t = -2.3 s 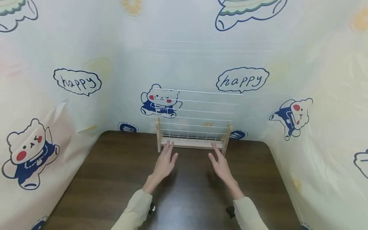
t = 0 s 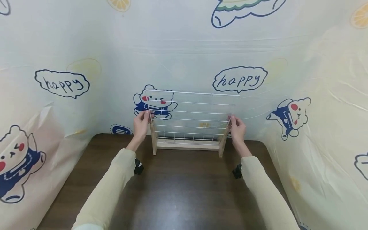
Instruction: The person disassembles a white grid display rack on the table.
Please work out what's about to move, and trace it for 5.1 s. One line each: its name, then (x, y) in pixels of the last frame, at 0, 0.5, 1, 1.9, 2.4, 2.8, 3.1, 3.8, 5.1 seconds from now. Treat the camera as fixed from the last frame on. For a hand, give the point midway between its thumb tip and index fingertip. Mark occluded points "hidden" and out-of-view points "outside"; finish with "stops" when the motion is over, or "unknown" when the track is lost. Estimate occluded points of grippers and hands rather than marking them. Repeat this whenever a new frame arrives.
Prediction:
left hand: (144, 111) (145, 110) (144, 109) (144, 108) (144, 107) (144, 106) stops
right hand: (226, 116) (225, 116) (226, 115) (226, 113) (226, 112) (226, 111) (227, 110) (229, 108) (228, 106)

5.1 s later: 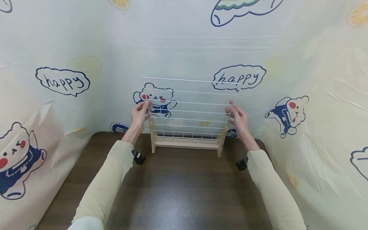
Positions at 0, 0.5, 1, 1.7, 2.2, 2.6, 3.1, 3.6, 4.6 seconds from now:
white wire grid panel: (189, 112) (189, 110) (189, 108) (190, 105) (190, 104) (190, 102) (191, 100) (191, 98) (192, 92)
left hand: (143, 101) (143, 99) (142, 97) (141, 94) (140, 93) (140, 91) (139, 88) (140, 84) (137, 78)
right hand: (227, 104) (227, 103) (228, 101) (230, 99) (230, 97) (230, 96) (231, 93) (233, 91) (236, 86)

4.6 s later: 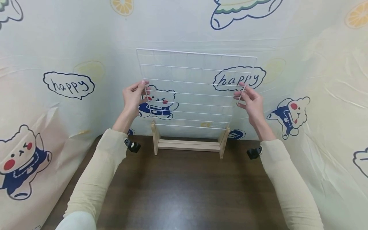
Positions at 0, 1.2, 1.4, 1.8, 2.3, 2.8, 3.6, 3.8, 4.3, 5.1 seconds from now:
white wire grid panel: (193, 94) (193, 91) (193, 91) (194, 91) (193, 94) (194, 102) (196, 117) (196, 121) (196, 129) (194, 143)
left hand: (140, 81) (138, 77) (138, 76) (140, 77) (140, 80) (141, 88) (144, 101) (145, 104) (146, 113) (147, 125)
right hand: (236, 87) (237, 84) (237, 84) (239, 85) (238, 87) (238, 94) (236, 110) (236, 112) (236, 120) (233, 131)

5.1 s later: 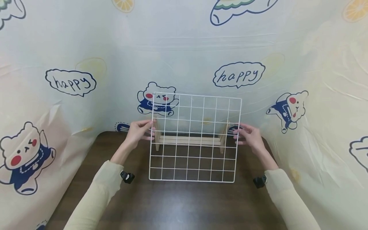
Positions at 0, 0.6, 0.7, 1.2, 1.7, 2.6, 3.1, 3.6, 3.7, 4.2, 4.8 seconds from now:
white wire grid panel: (195, 139) (194, 146) (194, 147) (192, 156) (191, 161) (191, 168) (191, 173) (190, 178) (190, 178) (188, 185) (188, 187)
left hand: (148, 122) (149, 129) (148, 130) (147, 138) (147, 144) (148, 152) (149, 157) (148, 162) (148, 162) (148, 169) (148, 173)
right hand: (233, 127) (231, 134) (231, 135) (228, 141) (227, 146) (225, 155) (225, 160) (223, 165) (222, 166) (221, 173) (220, 177)

